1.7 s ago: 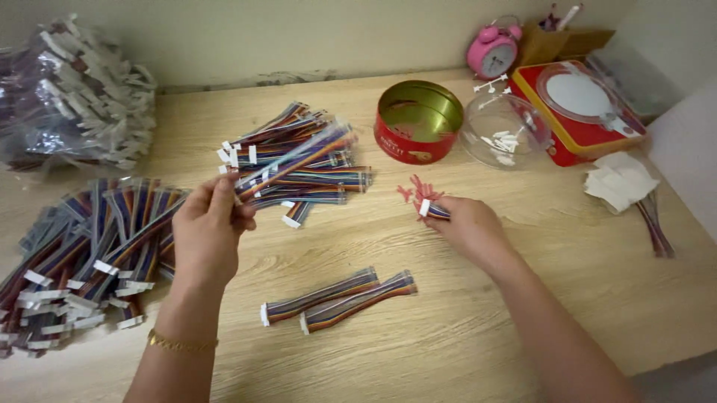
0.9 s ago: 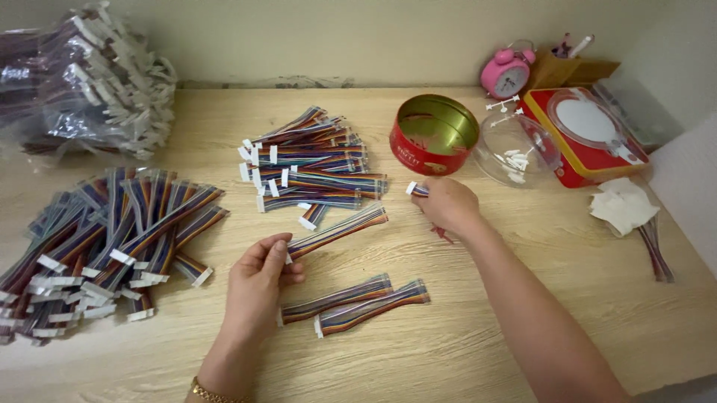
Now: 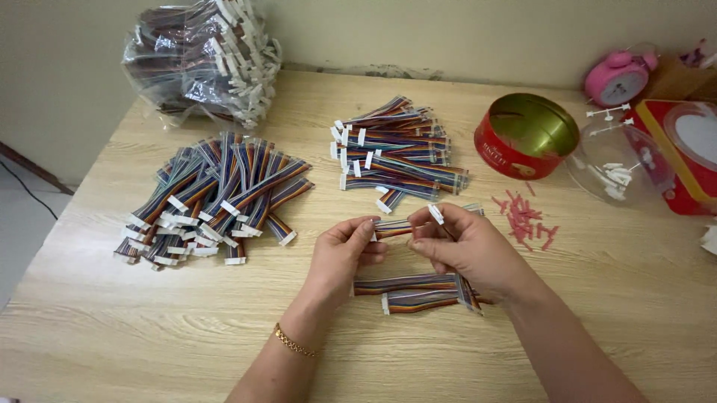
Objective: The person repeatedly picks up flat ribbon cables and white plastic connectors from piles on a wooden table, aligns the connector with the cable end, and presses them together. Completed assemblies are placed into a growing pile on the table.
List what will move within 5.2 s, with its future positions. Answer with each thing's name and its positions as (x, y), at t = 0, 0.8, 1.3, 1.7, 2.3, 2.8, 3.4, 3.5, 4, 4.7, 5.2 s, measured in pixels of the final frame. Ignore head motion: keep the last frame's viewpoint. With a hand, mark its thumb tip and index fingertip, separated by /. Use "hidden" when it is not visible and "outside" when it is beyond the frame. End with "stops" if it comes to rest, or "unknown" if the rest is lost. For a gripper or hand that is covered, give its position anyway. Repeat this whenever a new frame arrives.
rainbow ribbon cable with white connector: (455, 257) (421, 240) (410, 252) (406, 265) (406, 267) (419, 262) (410, 270) (412, 263) (412, 262) (421, 259) (414, 268)
rainbow ribbon cable with white connector: (417, 224) (447, 229) (450, 226) (456, 241) (450, 242) (455, 235) (450, 239) (449, 238) (449, 238) (455, 234) (451, 240)
left hand: (368, 224)/(377, 222) (374, 230)/(382, 223) (382, 243)/(386, 230) (388, 247)/(388, 238) (386, 241)/(384, 233) (390, 245)/(392, 237) (387, 245)/(385, 226) (387, 243)/(382, 220) (387, 243)/(381, 223) (390, 247)/(387, 224) (390, 251)/(383, 230)
right hand: (417, 239)/(412, 227) (424, 249)/(393, 213) (411, 261)/(386, 227) (413, 263)/(391, 232) (406, 263)/(390, 235) (406, 268)/(393, 233) (413, 264)/(393, 238) (413, 266)/(392, 237) (412, 269)/(391, 233) (413, 270)/(395, 237) (413, 272)/(392, 240)

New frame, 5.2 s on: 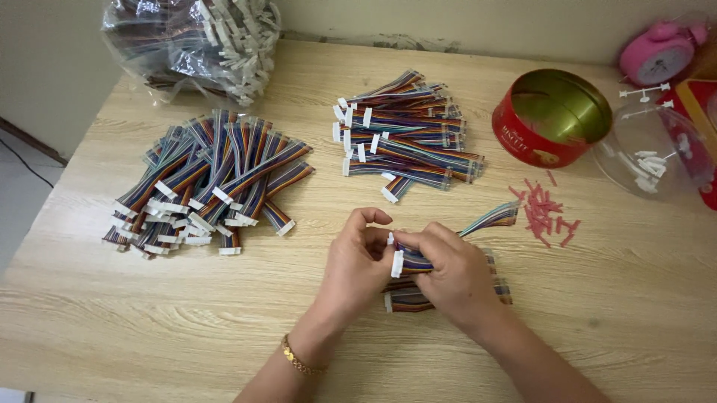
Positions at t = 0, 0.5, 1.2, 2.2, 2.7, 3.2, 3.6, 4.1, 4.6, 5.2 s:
rainbow ribbon cable with white connector: (420, 264) (420, 257) (435, 249) (443, 245) (446, 238) (505, 253) (573, 242) (552, 228) (529, 196) (576, 234)
rainbow ribbon cable with white connector: (460, 232) (456, 228) (467, 229) (464, 224) (446, 218) (432, 290) (425, 303) stops
rainbow ribbon cable with white connector: hidden hidden hidden hidden hidden (428, 159) (428, 159) (428, 150) (432, 172) (458, 208)
left hand: (394, 244)/(387, 221) (393, 240)/(379, 219) (394, 236)/(395, 216) (390, 235)/(397, 226) (397, 241)/(403, 232) (373, 244)/(371, 241) (359, 157)/(349, 145) (375, 153)/(366, 141) (362, 199)/(365, 193) (387, 221)/(394, 223)
right hand: (419, 268)/(397, 233) (421, 267)/(392, 228) (408, 260)/(401, 227) (421, 246)/(438, 249) (414, 247)/(432, 251) (480, 257)/(491, 266) (551, 244)/(559, 245) (530, 233)/(539, 222) (505, 197)/(518, 195) (546, 192)/(539, 189)

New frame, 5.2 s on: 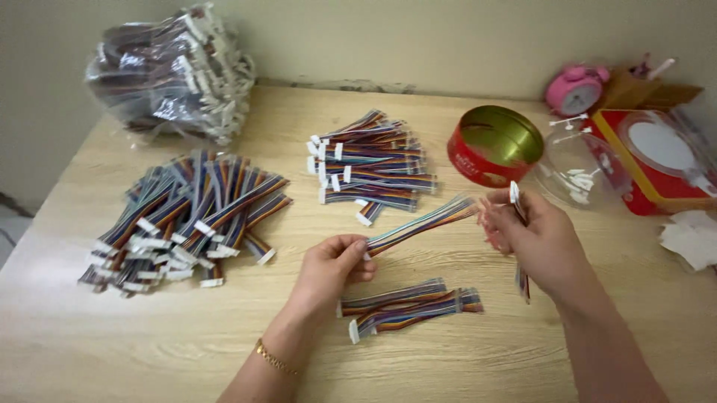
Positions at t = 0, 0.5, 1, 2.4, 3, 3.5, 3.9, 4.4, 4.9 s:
rainbow ribbon cable with white connector: (521, 241) (429, 252) (399, 274) (388, 284) (391, 268) (400, 268) (394, 275) (388, 279) (394, 272)
rainbow ribbon cable with white connector: (421, 225) (420, 240) (421, 243) (430, 250) (424, 244) (430, 242) (429, 246) (423, 250) (427, 246)
left hand: (360, 242)/(367, 244) (363, 240)/(374, 243) (380, 253)/(380, 249) (372, 262)/(373, 255) (366, 252)/(368, 243) (371, 251)/(378, 242) (368, 253)/(376, 246) (370, 253)/(368, 248) (368, 254)/(374, 246)
right hand: (493, 207)/(488, 205) (402, 261)/(400, 246) (406, 265)/(374, 230) (395, 280)/(371, 251) (383, 277)/(366, 241) (401, 279)/(378, 242) (397, 280)/(374, 245) (394, 281)/(372, 252) (392, 282)/(373, 245)

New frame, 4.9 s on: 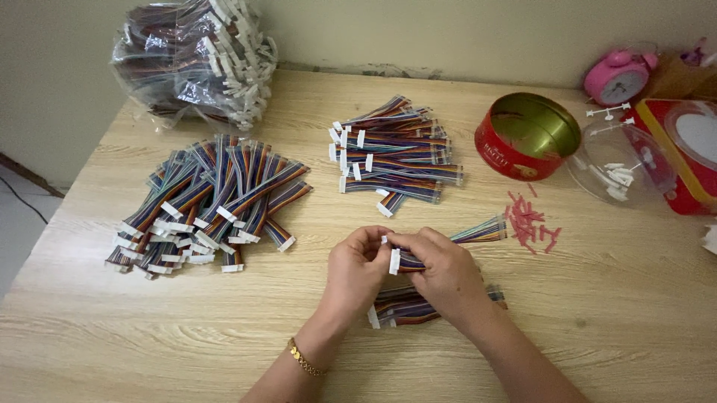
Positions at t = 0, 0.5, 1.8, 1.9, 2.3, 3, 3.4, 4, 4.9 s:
rainbow ribbon cable with white connector: (414, 263) (427, 257) (419, 261) (418, 261) (431, 256) (433, 251) (437, 259) (448, 262) (549, 217)
rainbow ribbon cable with white connector: (450, 237) (453, 238) (454, 241) (454, 241) (456, 237) (435, 234) (447, 237) (440, 229) (415, 269)
left hand: (388, 243)/(394, 236) (387, 243)/(395, 234) (393, 244)/(396, 231) (392, 244)/(396, 231) (391, 246)/(401, 239) (386, 241)/(390, 236) (398, 252)/(403, 244) (404, 266)/(408, 258) (364, 179)/(356, 162)
right hand: (412, 273)/(393, 234) (414, 270)/(395, 232) (416, 273)/(401, 233) (417, 273)/(399, 230) (418, 271)/(399, 234) (406, 269)/(410, 227) (420, 261)/(432, 263) (422, 269)/(434, 271) (532, 223)/(544, 218)

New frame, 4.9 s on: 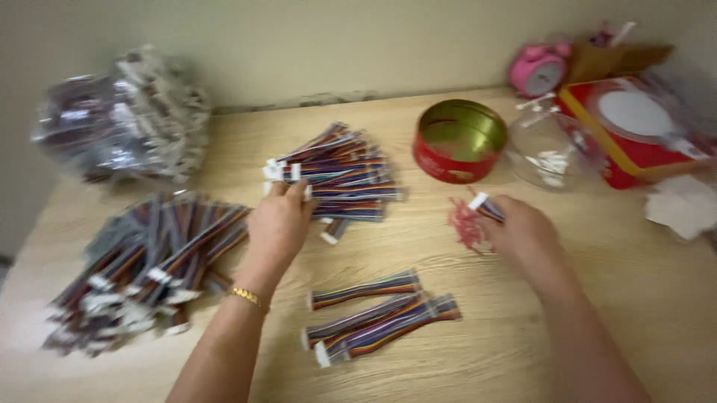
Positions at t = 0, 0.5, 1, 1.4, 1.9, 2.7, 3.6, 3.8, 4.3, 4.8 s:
rainbow ribbon cable with white connector: (492, 210) (464, 206) (458, 197) (421, 263) (401, 274) (373, 265) (461, 239) (427, 277) (370, 279) (361, 294)
rainbow ribbon cable with white connector: (353, 194) (348, 188) (361, 224) (372, 222) (386, 241) (391, 251) (384, 252) (378, 241) (398, 241) (411, 251)
left hand: (311, 203)/(302, 187) (314, 203)/(296, 188) (330, 258)/(333, 247) (329, 258)/(330, 241) (333, 261)/(341, 245) (339, 265)/(340, 247) (331, 257)/(333, 246) (333, 258)/(332, 242) (337, 265)/(337, 246) (343, 273)/(346, 255)
right hand: (477, 219)/(488, 212) (446, 217)/(462, 214) (449, 206)/(457, 210) (392, 245)/(384, 235) (372, 255)/(369, 255) (349, 281)/(343, 254) (436, 241)/(439, 241) (404, 277)/(400, 225) (378, 287)/(339, 254) (368, 296)/(343, 260)

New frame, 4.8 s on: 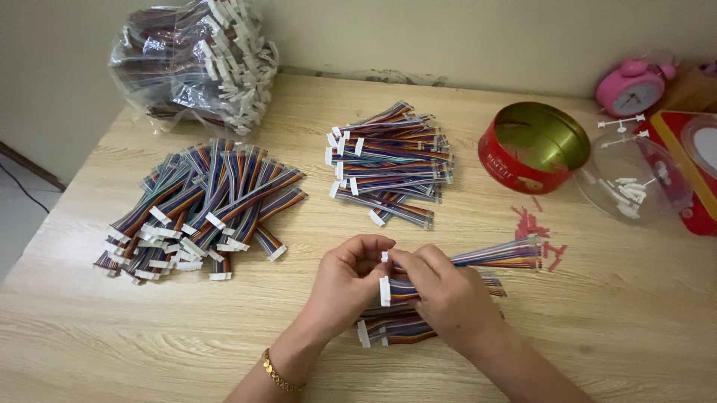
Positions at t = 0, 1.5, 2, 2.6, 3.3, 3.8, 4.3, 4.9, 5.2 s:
rainbow ribbon cable with white connector: (407, 291) (407, 285) (418, 268) (428, 270) (557, 210) (530, 209) (521, 215) (526, 195) (499, 235)
rainbow ribbon cable with white connector: (466, 257) (449, 254) (449, 240) (449, 244) (350, 263) (350, 263) (368, 277) (378, 292) (378, 292)
rainbow ribbon cable with white connector: hidden hidden hidden (404, 181) (399, 186) (412, 198) (426, 245) (423, 227) (426, 227)
left hand: (389, 265)/(394, 248) (383, 261)/(368, 235) (377, 249)/(381, 236) (391, 265)/(396, 252) (356, 216)/(358, 192) (357, 193)/(356, 184) (377, 247)/(376, 239) (375, 236)/(379, 226) (374, 231)/(379, 225)
right hand: (412, 295)/(396, 253) (408, 288)/(388, 251) (400, 292)/(397, 231) (411, 270)/(422, 269) (534, 226)/(538, 214) (512, 213)/(527, 214) (506, 215)/(520, 220) (513, 210)/(526, 211) (478, 207)/(473, 198)

